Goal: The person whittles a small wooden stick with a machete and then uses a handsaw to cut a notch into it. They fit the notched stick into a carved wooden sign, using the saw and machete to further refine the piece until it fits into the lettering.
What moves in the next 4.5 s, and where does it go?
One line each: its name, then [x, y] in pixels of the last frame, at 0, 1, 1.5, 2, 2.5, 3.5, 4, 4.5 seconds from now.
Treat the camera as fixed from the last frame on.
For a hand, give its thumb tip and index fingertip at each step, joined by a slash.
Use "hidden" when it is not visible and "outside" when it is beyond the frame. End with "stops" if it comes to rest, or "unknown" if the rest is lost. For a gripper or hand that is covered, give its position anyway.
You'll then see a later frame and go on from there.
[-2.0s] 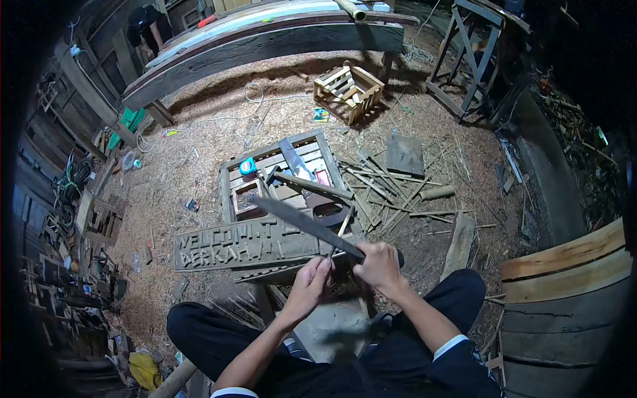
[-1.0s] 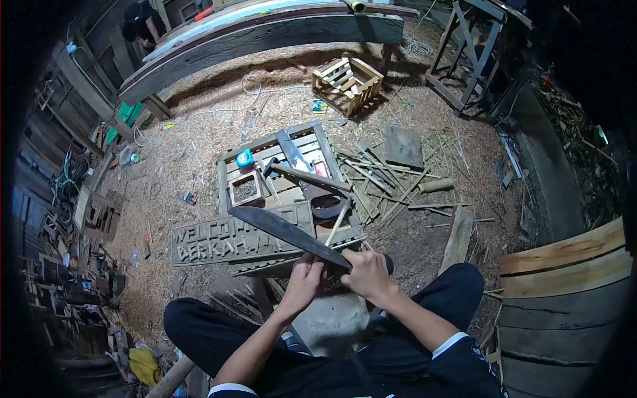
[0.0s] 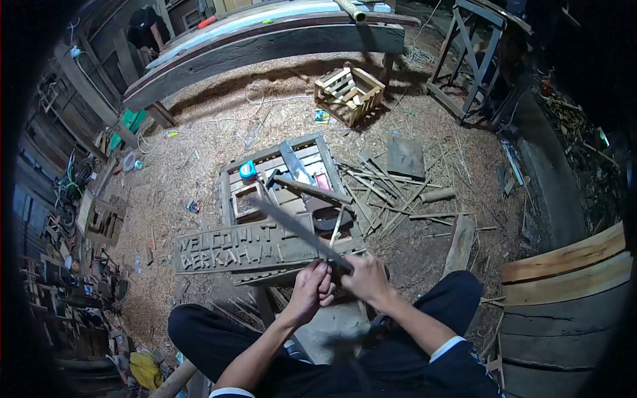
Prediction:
machete with black handle: [311, 239] [329, 216] [318, 239] [313, 245] [308, 251] [314, 236] [328, 232] [349, 216]
thin wooden stick: [335, 231] [335, 251] [340, 240] [333, 228] [331, 231] [339, 238] [339, 238] [328, 245]
left hand: [325, 259]/[330, 269] [328, 272]/[327, 270] [328, 269]/[328, 268] [321, 263]/[320, 261] [319, 262]/[320, 265] [327, 269]/[322, 264] [327, 267]/[322, 266] [315, 264]/[320, 268]
right hand: [345, 272]/[346, 262] [351, 254]/[355, 246] [348, 268]/[349, 258] [347, 271]/[347, 261] [344, 281]/[346, 271] [348, 276]/[353, 268] [351, 271]/[355, 266] [359, 244]/[362, 242]

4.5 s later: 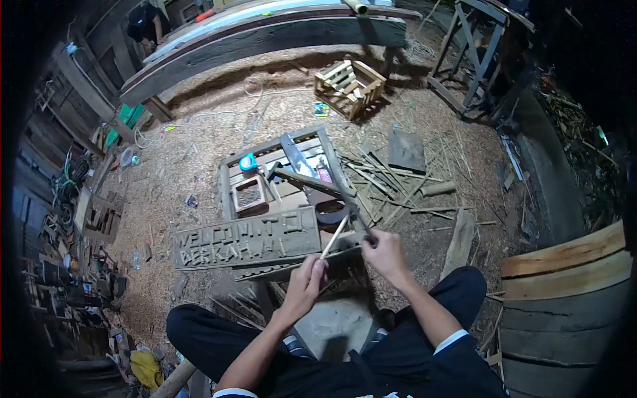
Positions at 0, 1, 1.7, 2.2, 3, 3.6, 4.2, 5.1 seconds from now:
machete with black handle: [353, 209] [299, 247] [311, 238] [366, 204] [365, 207] [360, 205] [307, 248] [316, 200]
thin wooden stick: [333, 239] [330, 230] [329, 220] [329, 241] [328, 231] [325, 234] [321, 230] [266, 226]
left hand: [320, 259]/[325, 263] [318, 263]/[319, 264] [313, 250]/[316, 267] [319, 264]/[316, 277] [316, 259]/[313, 268] [318, 260]/[314, 267] [311, 260]/[305, 266] [256, 245]/[260, 248]
right hand: [363, 237]/[366, 235] [343, 269]/[340, 257] [345, 263]/[349, 254] [376, 233]/[380, 231] [377, 238]/[380, 237] [370, 239]/[373, 236] [335, 264]/[340, 255] [314, 233]/[328, 220]

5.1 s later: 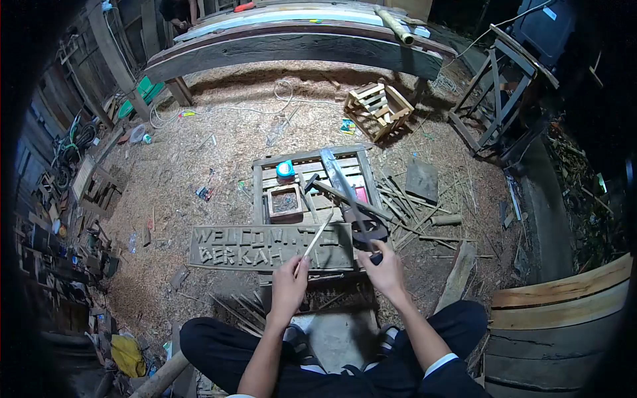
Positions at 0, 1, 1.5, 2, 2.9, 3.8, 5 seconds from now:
machete with black handle: [358, 219] [327, 203] stops
thin wooden stick: [316, 239] [299, 238] [316, 237] [325, 269] [329, 250] [334, 247] [340, 248]
left hand: [306, 255]/[305, 258] [288, 213]/[292, 222] [314, 232]/[313, 233] [324, 265]/[317, 258] [309, 262]/[303, 247] [313, 255]/[315, 245] [313, 254]/[314, 246]
right hand: [360, 251]/[371, 240] [338, 213]/[337, 196] [321, 254]/[324, 254] [324, 283]/[328, 280] [344, 256]/[343, 248] [352, 250]/[338, 243] [327, 249]/[327, 244]

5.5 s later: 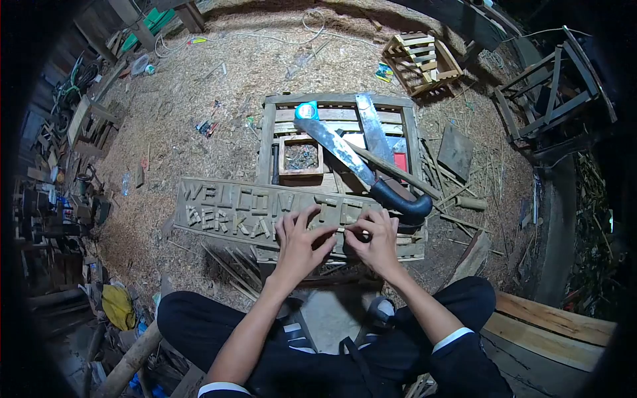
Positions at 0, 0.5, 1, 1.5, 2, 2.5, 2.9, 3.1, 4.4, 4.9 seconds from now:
machete with black handle: [360, 170] [360, 170] [360, 170] [360, 170] [360, 170] [360, 170] [360, 170] [360, 170] [357, 171] [339, 142]
thin wooden stick: [368, 233] [368, 233] [366, 233] [368, 233] [370, 234] [371, 244] [351, 272] [352, 276] [324, 220] [315, 204]
left hand: [333, 240]/[333, 226] [336, 253]/[334, 227] [335, 252]/[333, 226] [336, 252]/[333, 226] [337, 249]/[334, 225] [334, 242]/[332, 223] [347, 245]/[350, 232] [350, 247]/[355, 234] [340, 211]/[338, 212] [329, 193]/[326, 191]
right hand: [348, 231]/[352, 228] [347, 230]/[353, 228] [347, 231]/[353, 228] [348, 230]/[352, 226] [348, 232]/[350, 226] [347, 231]/[349, 224] [353, 241]/[350, 233] [357, 242]/[354, 233] [389, 207]/[397, 183] [358, 175]/[363, 161]

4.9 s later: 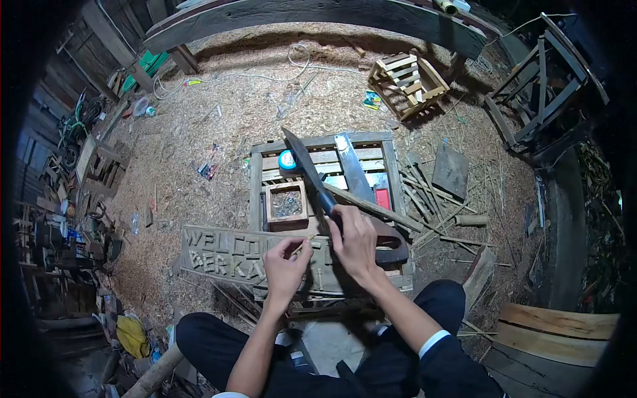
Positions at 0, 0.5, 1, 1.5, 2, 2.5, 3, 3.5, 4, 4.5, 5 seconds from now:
thin wooden stick: [297, 250] [304, 252] [303, 276] [351, 296] [367, 275] [373, 271] stops
handsaw with brown handle: [359, 186] [360, 188] [381, 204] [449, 260] [428, 276] [420, 285] [422, 278] [416, 272] [416, 273] [416, 271] [417, 281]
left hand: [308, 240]/[306, 237] [315, 244]/[313, 243] [315, 271]/[312, 268] [367, 291]/[365, 284] [415, 278]/[411, 268] [412, 276]/[408, 271] [417, 270]/[417, 264] [417, 270]/[418, 264] [415, 271]/[419, 263] stops
right hand: [333, 221]/[337, 208] [372, 256]/[375, 243] [385, 273]/[386, 262] [418, 316]/[435, 300] [415, 328]/[424, 312] [420, 343]/[419, 331] [424, 337]/[423, 326] [416, 319]/[416, 316] [419, 320]/[430, 303] [422, 320]/[433, 304] [424, 325]/[432, 310]

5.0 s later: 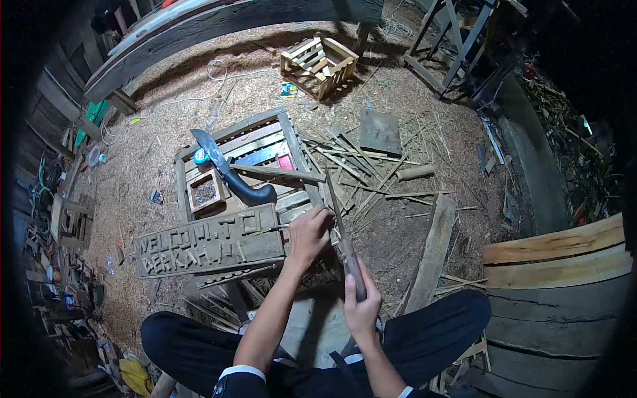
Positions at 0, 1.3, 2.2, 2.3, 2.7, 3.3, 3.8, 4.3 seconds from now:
handsaw with brown handle: [342, 233] [342, 225] [344, 232] [347, 240] [344, 234] [346, 239] [353, 238] [355, 244]
left hand: [326, 221]/[330, 214] [326, 227]/[326, 213] [324, 225]/[324, 213] [326, 225]/[325, 213] [326, 222]/[323, 216] [323, 219]/[320, 212] [328, 232]/[330, 217] [324, 234]/[328, 218]
right hand: [350, 272]/[358, 255] [352, 263]/[359, 249] [355, 272]/[363, 257] [358, 275]/[366, 260] [355, 271]/[362, 255] [361, 277]/[367, 261] [366, 276]/[372, 262] [368, 281]/[373, 265]

